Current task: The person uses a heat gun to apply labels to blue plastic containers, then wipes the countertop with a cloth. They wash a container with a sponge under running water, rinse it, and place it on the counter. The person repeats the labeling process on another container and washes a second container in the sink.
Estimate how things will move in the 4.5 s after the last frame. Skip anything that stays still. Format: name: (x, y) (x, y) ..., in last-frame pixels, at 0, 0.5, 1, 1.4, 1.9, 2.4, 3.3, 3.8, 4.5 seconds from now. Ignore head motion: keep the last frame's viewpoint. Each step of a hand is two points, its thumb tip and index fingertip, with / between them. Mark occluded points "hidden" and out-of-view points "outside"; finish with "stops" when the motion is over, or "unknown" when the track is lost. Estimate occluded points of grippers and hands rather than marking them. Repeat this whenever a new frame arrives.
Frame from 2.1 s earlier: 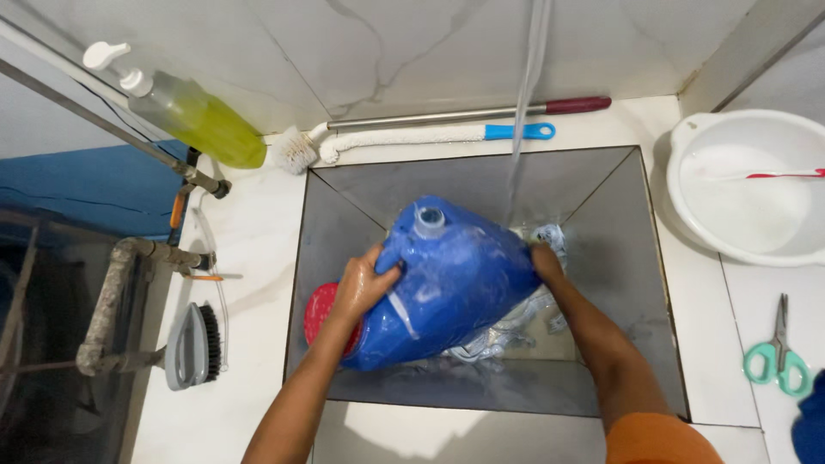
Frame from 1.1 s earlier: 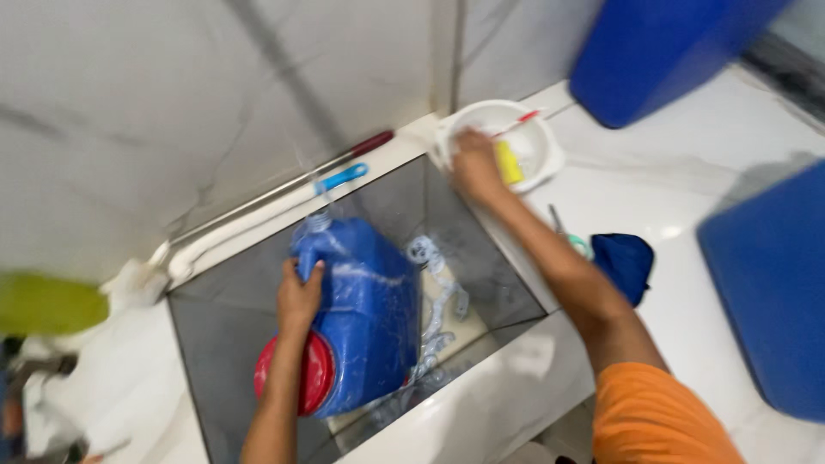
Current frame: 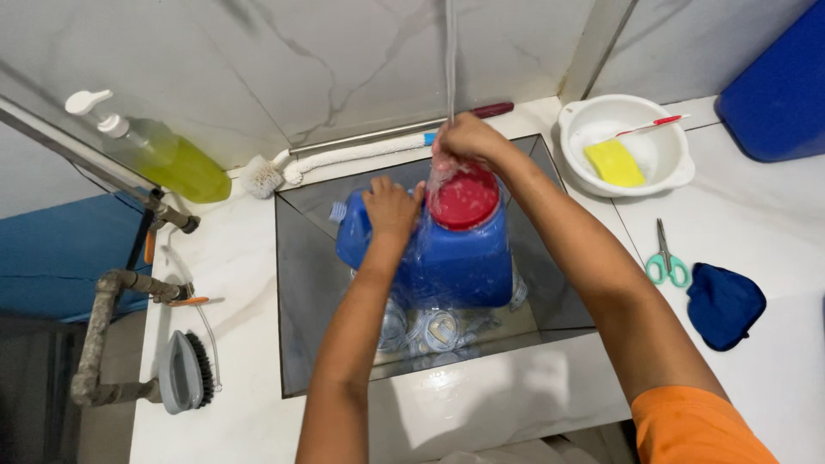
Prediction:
blue wide-mouth water jug with sticker: (432, 245) (422, 261) (436, 252) (478, 240) (466, 245) (465, 247) (461, 258) (435, 255) (482, 268)
red screw lid: (464, 197) (404, 187) (453, 179) (520, 195) (500, 184) (526, 189) (551, 213) (483, 277) (414, 170)
left hand: (427, 180)/(400, 188) (393, 241)/(383, 227) (430, 218)/(415, 212) (499, 194)/(490, 177) (478, 198)/(460, 184) (465, 232)/(459, 218) (467, 229)/(457, 219) (425, 223)/(432, 212) (485, 272)/(472, 247)
right hand: (442, 144)/(436, 153) (456, 144)/(454, 155) (451, 139)/(443, 149) (448, 126)/(435, 144) (446, 111)/(441, 131) (478, 188)/(501, 159) (476, 222)/(491, 200) (511, 300)/(448, 278) (447, 134)/(441, 134)

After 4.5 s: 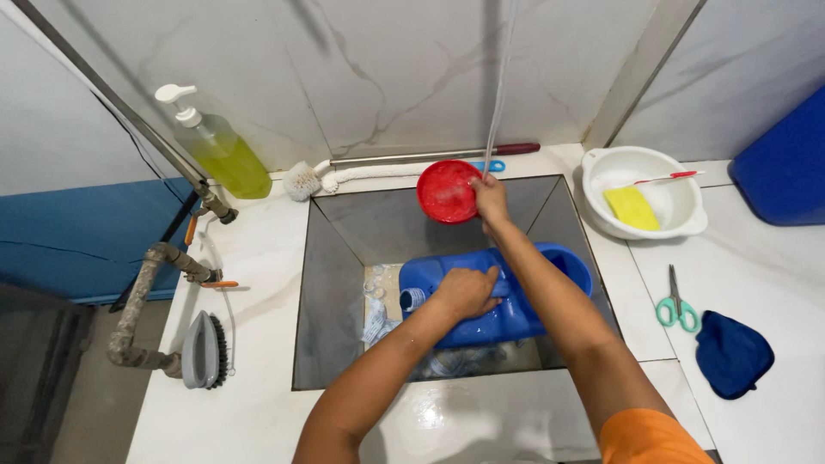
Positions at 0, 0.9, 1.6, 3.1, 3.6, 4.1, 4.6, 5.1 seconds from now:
blue wide-mouth water jug with sticker: (496, 296) (465, 271) (453, 270) (403, 282) (334, 267) (325, 254) (377, 242) (457, 269)
red screw lid: (450, 192) (536, 226) (646, 295) stops
left hand: (499, 300)/(489, 276) (475, 227)/(453, 221) (445, 232)/(422, 238) (383, 291)/(369, 281) (293, 243)/(266, 262) (267, 217)/(234, 237) (320, 245)/(304, 236) (454, 258)/(433, 250)
right hand: (477, 168)/(471, 168) (538, 209)/(534, 199) (465, 177)/(458, 182) (475, 197)/(470, 201) (454, 223)/(450, 206) (452, 200)/(447, 211) (457, 193)/(458, 197) (432, 227)/(447, 237)

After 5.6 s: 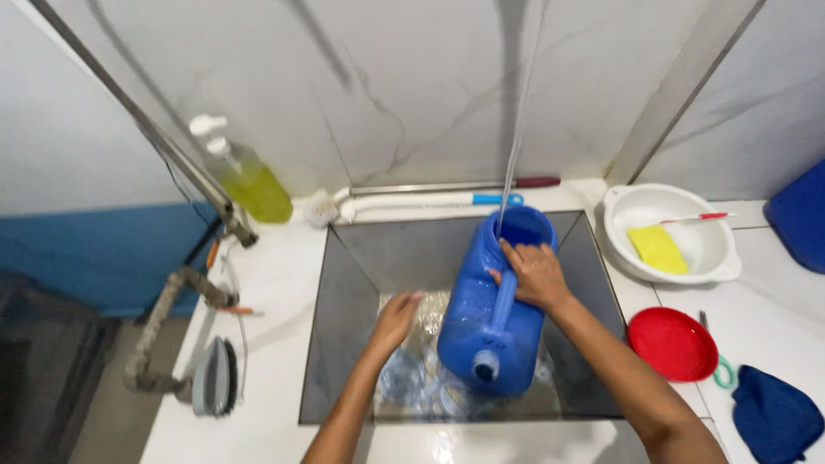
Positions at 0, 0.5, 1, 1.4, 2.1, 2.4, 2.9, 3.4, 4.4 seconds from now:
blue wide-mouth water jug with sticker: (496, 309) (449, 209) (410, 208) (435, 240) (526, 234) (524, 238) (537, 248) (535, 251) (540, 257)
orange valve lever: (237, 309) (237, 309) (237, 309) (231, 300) (221, 283) (214, 285) hidden hidden hidden
left hand: (419, 293)/(420, 293) (334, 291)/(364, 292) (274, 295)/(294, 285) (266, 223)/(271, 191) (190, 255)/(202, 260) (195, 269)/(192, 263) (214, 300)/(196, 282) (209, 301)/(189, 281) (204, 303)/(181, 285)
right hand: (487, 279)/(495, 239) (502, 104)/(517, 63) (510, 94)/(530, 93) (509, 231)/(504, 229) (494, 288)/(488, 279) (495, 292)/(489, 283) (494, 295)/(487, 285) (493, 299)/(486, 286) (491, 302)/(486, 287)

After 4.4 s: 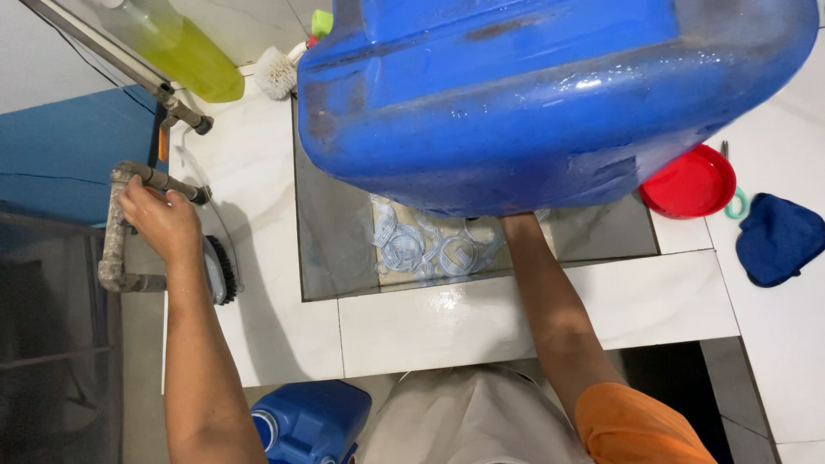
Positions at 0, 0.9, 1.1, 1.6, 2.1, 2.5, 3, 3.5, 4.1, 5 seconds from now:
blue wide-mouth water jug with sticker: (541, 97) (502, 66) (462, 53) (512, 24) (502, 29) (420, 128) (709, 153) hidden outside outside
left hand: (169, 195)/(135, 178) (228, 133)/(199, 121) (340, 105)/(327, 73) (384, 99)/(385, 64) (299, 211)/(134, 82) (657, 108)/(716, 25) outside unknown
right hand: (486, 158)/(479, 142) (481, 132)/(468, 113) (486, 119)/(470, 95) (552, 114)/(535, 82) (593, 109)/(586, 77) (630, 46)/outside outside outside outside outside

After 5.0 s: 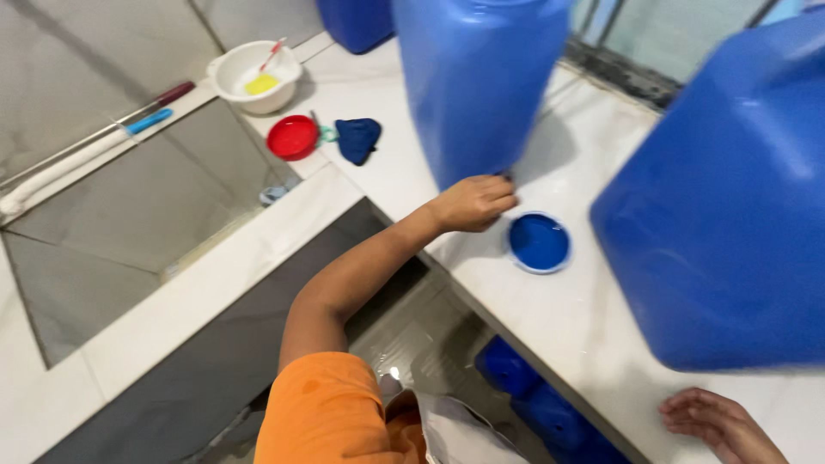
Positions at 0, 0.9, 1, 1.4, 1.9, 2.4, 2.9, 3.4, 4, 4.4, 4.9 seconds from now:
red screw lid: (293, 137) (316, 137) (357, 162) (393, 159) stops
blue lid with white seal band: (539, 242) (539, 242) (539, 242) (539, 242) (526, 235) (417, 129) (424, 109) outside outside outside outside
left hand: (500, 203)/(516, 198) (316, 179)/(324, 177) (346, 210)/(358, 203) (450, 245)/(456, 238) (503, 253)/(507, 243) (400, 129)/(394, 123) (415, 89)/(399, 101) outside outside outside outside
right hand: (693, 387)/(670, 395) (537, 112)/(538, 103) (533, 112)/(534, 102) (530, 114)/(532, 102) (527, 105)/(531, 91) (535, 115)/(548, 85) (522, 71)/(526, 56) (519, 59)/(524, 44) (522, 69)/(528, 48) (543, 137)/(570, 97) outside

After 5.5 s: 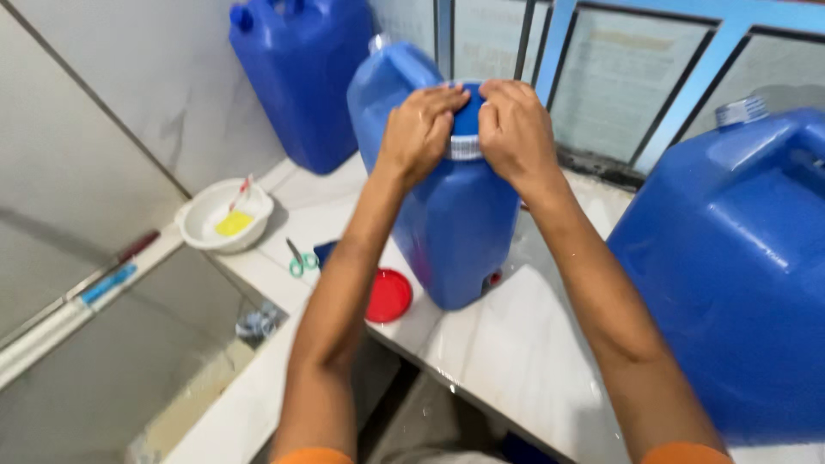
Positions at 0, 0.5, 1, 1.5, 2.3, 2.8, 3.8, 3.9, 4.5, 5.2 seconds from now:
red screw lid: (388, 295) (388, 295) (388, 295) (388, 295) (504, 333) (632, 424) outside (670, 456) (641, 452) (639, 438)
blue lid with white seal band: (467, 116) (476, 118) (482, 115) (476, 115) (440, 110) (440, 110) hidden hidden hidden hidden
white printed plastic seal sleeve: hidden hidden hidden hidden hidden hidden outside outside (597, 407) (592, 392)
left hand: (447, 112)/(465, 94) (455, 111)/(470, 93) (438, 82)/(402, 70) (432, 160)/(402, 124) (489, 327)/(489, 329) (617, 414)/(614, 416) (642, 425)/(660, 437) (633, 429)/(649, 439) (568, 409)/(577, 402) (568, 398)/(578, 391)
right hand: (491, 104)/(480, 91) (475, 100)/(471, 86) (531, 105)/(541, 93) (473, 166)/(491, 87) outside outside outside/(690, 430) outside/(666, 430) (644, 430)/(638, 397) (626, 408)/(633, 370)

